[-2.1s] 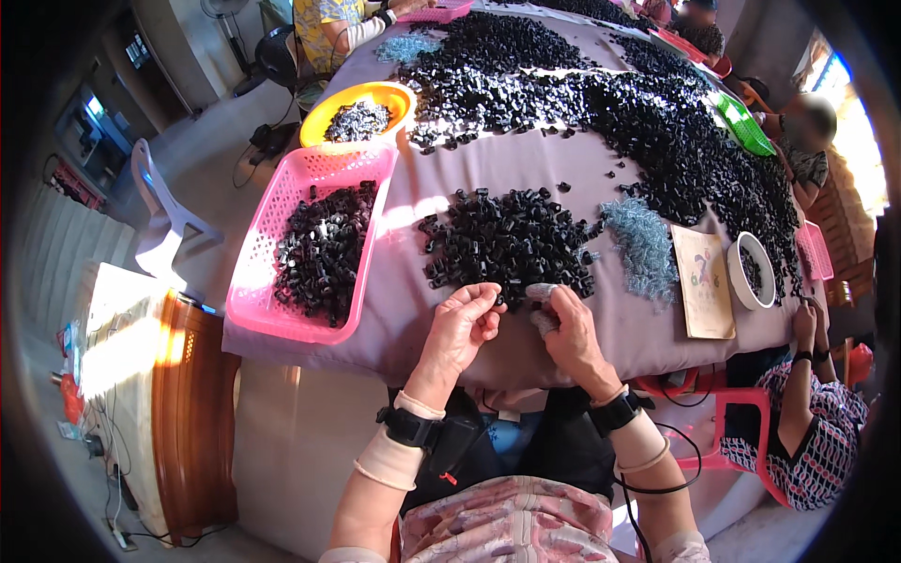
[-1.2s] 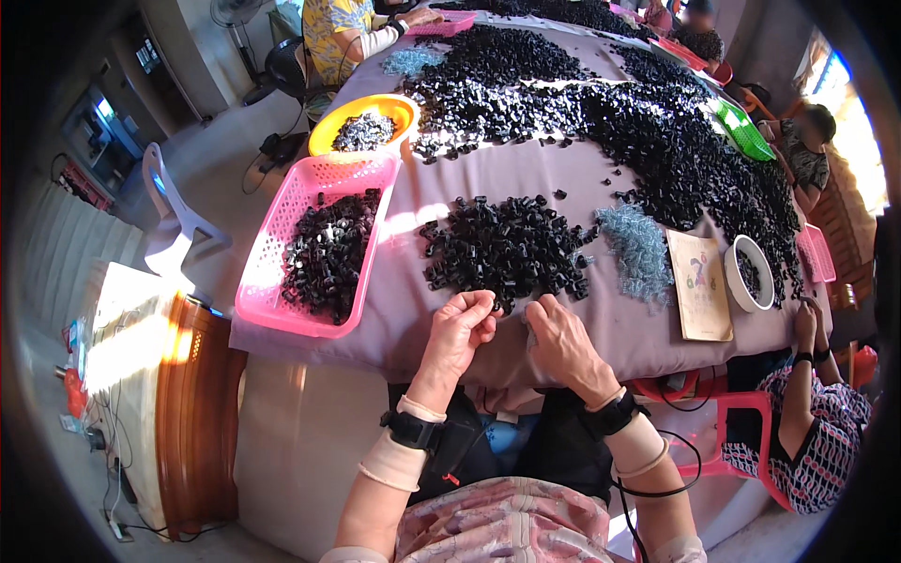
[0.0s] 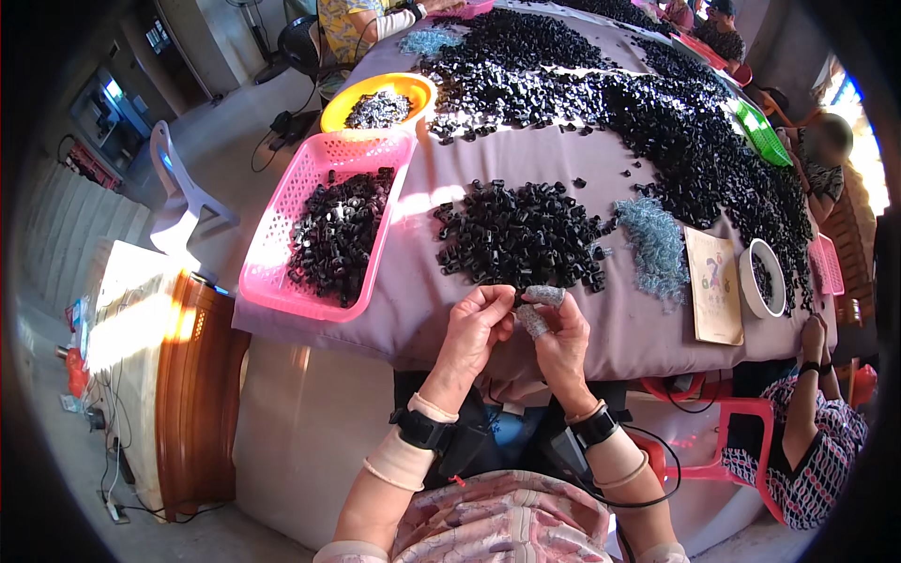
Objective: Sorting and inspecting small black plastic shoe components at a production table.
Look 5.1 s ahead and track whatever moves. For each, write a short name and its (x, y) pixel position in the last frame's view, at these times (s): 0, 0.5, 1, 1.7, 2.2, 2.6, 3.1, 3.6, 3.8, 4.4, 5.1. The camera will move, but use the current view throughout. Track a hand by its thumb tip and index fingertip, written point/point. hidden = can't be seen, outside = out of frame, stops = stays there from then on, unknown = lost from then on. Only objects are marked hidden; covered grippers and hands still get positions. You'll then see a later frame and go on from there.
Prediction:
small black plastic piece: (515, 298) (518, 302) (519, 303) (519, 312) (519, 318) (521, 321) (517, 323) (517, 318) (506, 316) hidden hidden
left hand: (507, 293)/(510, 292) (511, 298)/(511, 296) (510, 299)/(513, 298) (516, 309)/(511, 300) (515, 312)/(504, 301) (515, 311)/(502, 300) (511, 317)/(501, 304) (506, 310)/(502, 299) (498, 303)/(498, 299) (423, 236)/(426, 242) (531, 308)/(531, 307)
right hand: (529, 316)/(530, 293) (532, 325)/(530, 301) (531, 332)/(530, 299) (512, 330)/(520, 303) (508, 334)/(512, 311) (507, 337)/(506, 309) (507, 334)/(504, 314) (516, 332)/(520, 307) (588, 287)/(591, 277) (614, 268)/(611, 254) (598, 312)/(599, 290)

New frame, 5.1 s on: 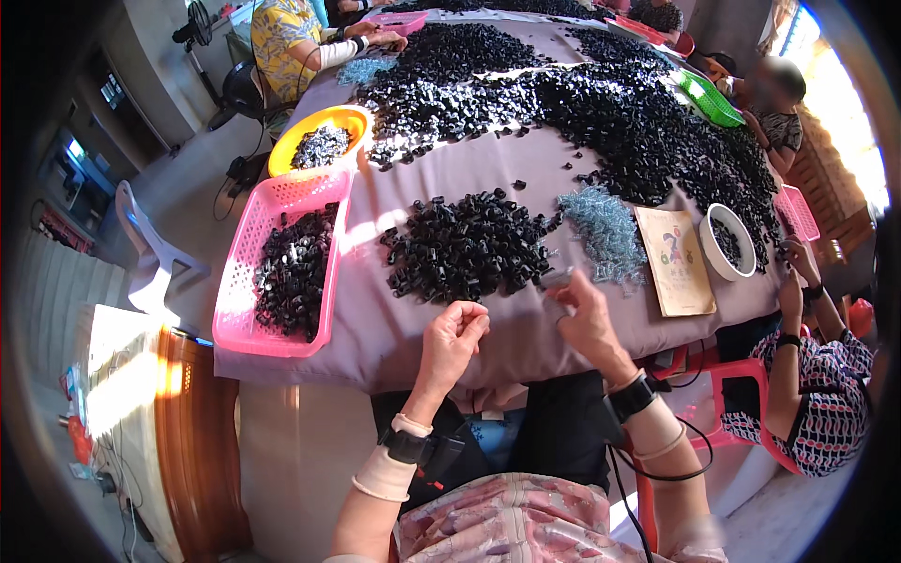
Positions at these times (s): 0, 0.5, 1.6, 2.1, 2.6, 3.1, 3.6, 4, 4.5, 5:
small black plastic piece: hidden hidden (469, 303) (476, 313) (478, 322) (464, 325) (458, 313) (460, 316) stops
left hand: (486, 315)/(486, 314) (493, 322)/(493, 327) (474, 307)/(468, 295) (472, 315)/(473, 304) (470, 317)/(472, 315) (450, 311)/(453, 308) (446, 310)/(449, 309) (447, 313)/(450, 313) stops
right hand: (556, 308)/(553, 287) (504, 336)/(507, 315) (516, 319)/(514, 298) (496, 337)/(500, 315) (491, 336)/(491, 312) (483, 341)/(471, 318) (516, 309)/(512, 289) (496, 319)/(487, 297) (523, 320)/(513, 295) (503, 321)/(498, 298)

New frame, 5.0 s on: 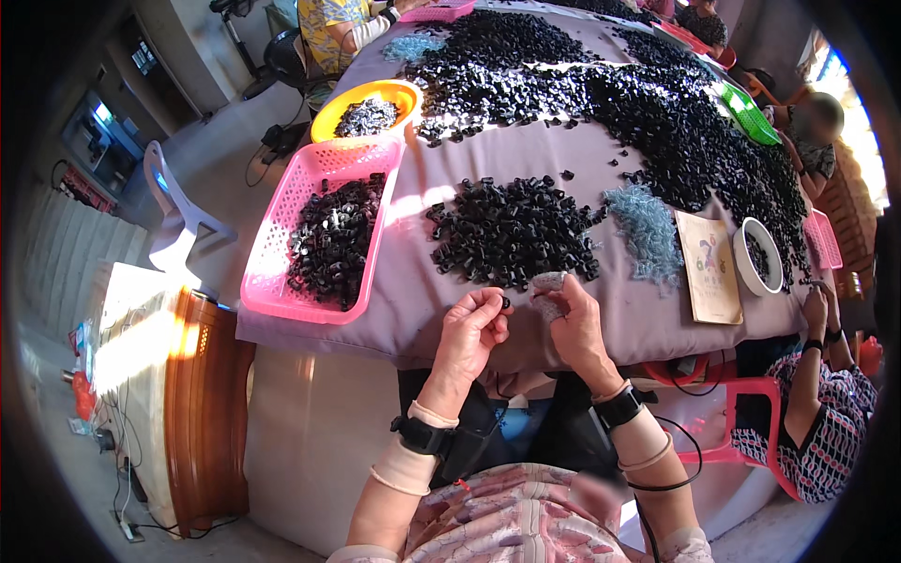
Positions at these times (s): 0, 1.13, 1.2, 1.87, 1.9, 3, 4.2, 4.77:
small black plastic piece: (505, 301) (508, 306) (509, 305) (512, 309) (513, 310) (510, 315) (510, 315) (371, 234)
left hand: (493, 296)/(498, 294) (498, 298)/(500, 294) (499, 298)/(501, 293) (501, 302)/(504, 297) (502, 302)/(505, 297) (499, 305)/(492, 300) (500, 308)/(492, 306) (359, 228)/(362, 232)
right hand: (542, 307)/(540, 283) (530, 320)/(527, 295) (531, 321)/(525, 296) (530, 324)/(529, 296) (530, 325)/(528, 296) (500, 328)/(497, 303) (500, 325)/(506, 315) (608, 259)/(603, 247)

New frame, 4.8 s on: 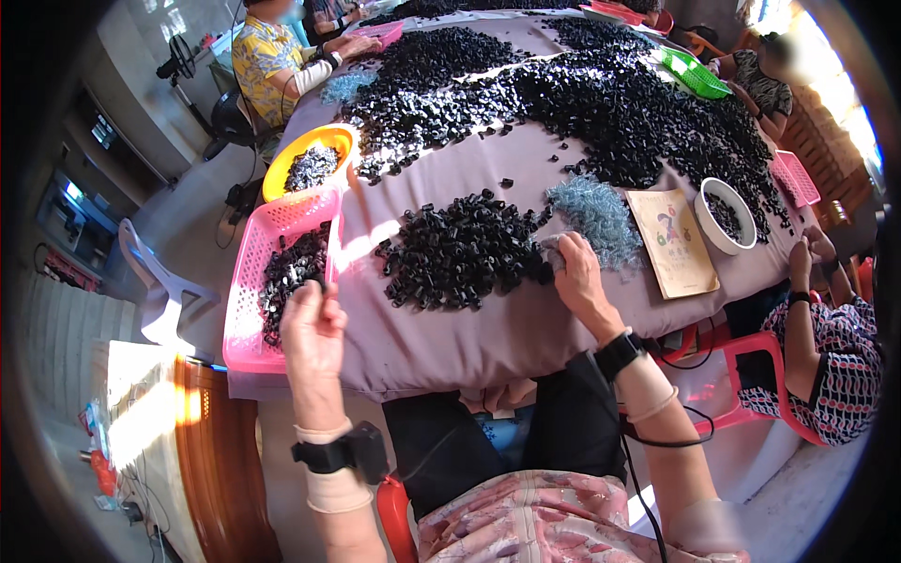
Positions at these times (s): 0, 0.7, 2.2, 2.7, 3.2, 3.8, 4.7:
small black plastic piece: hidden hidden hidden hidden hidden (506, 290) (496, 326)
left hand: (306, 282)/(310, 286) (494, 318)/(489, 316) (499, 311)/(499, 320) (496, 311)/(500, 321) (495, 294)/(491, 291) (506, 301)/(501, 287) (500, 327)/(496, 317)
right hand: (561, 256)/(553, 245) (563, 255)/(556, 240) (526, 320)/(519, 292) (513, 325)/(507, 304) (534, 304)/(532, 285) (534, 307)/(531, 290) (523, 332)/(508, 308)

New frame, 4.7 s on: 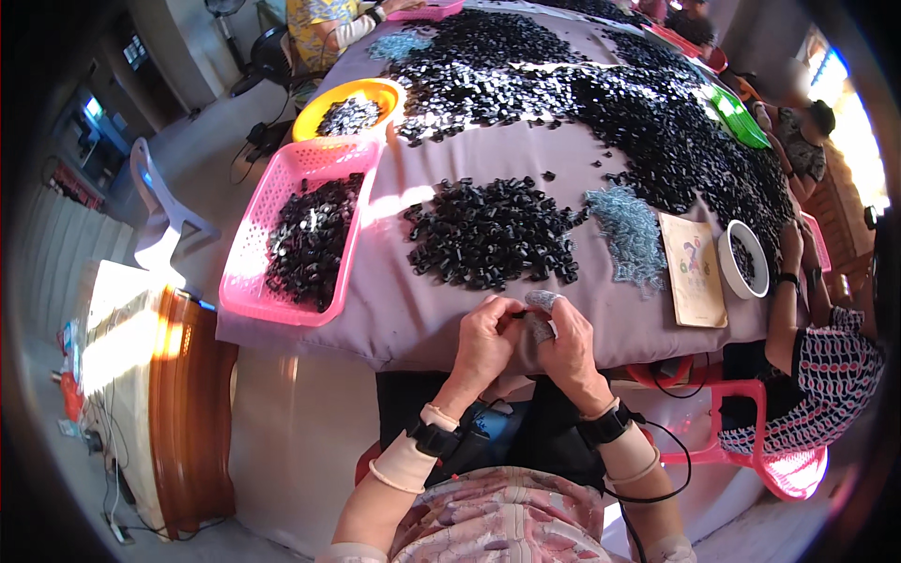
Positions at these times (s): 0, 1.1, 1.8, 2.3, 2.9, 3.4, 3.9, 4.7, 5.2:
small black plastic piece: (518, 315) (504, 316) (496, 296) stops
left hand: (520, 318)/(518, 306) (511, 308)/(517, 304) (498, 299)/(497, 294) (498, 304)/(498, 295) (495, 301)/(499, 290) (490, 298)/(498, 288) stops
right hand: (543, 326)/(536, 300) (525, 356)/(516, 308) (537, 297)/(526, 270) (531, 306)/(522, 286) (532, 306)/(521, 289) (531, 318)/(518, 284) (528, 319)/(515, 288) (520, 324)/(507, 293) (515, 320)/(512, 282)

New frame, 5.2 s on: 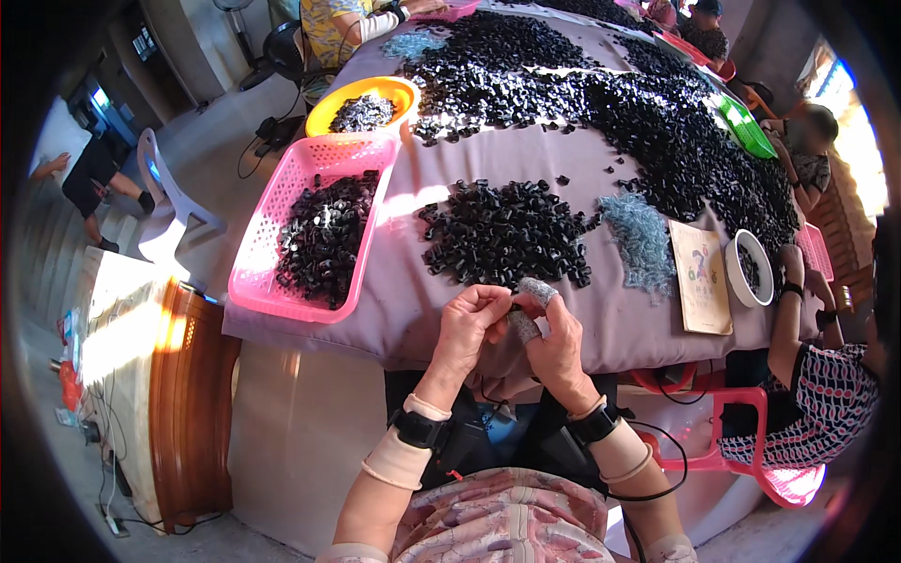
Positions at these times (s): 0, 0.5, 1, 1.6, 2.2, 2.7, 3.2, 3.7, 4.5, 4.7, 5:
small black plastic piece: (514, 303) (513, 302) (515, 303) (516, 312) (518, 316) (515, 316) (327, 218) hidden hidden hidden hidden
left hand: (506, 294)/(508, 294) (503, 296)/(505, 290) (510, 299)/(509, 295) (506, 306)/(502, 296) (509, 311)/(506, 301) (502, 304)/(503, 299) (337, 217)/(331, 222) (514, 287)/(512, 279) (531, 300)/(522, 295) (521, 302)/(517, 294) (520, 309)/(521, 297)
right hand: (527, 322)/(526, 284) (533, 327)/(525, 289) (524, 321)/(526, 287) (505, 330)/(511, 298) (507, 329)/(509, 300) (510, 328)/(515, 299) (597, 265)/(596, 255) (592, 256)/(587, 244) (554, 313)/(552, 293) (544, 315)/(543, 296) (542, 316)/(543, 294)

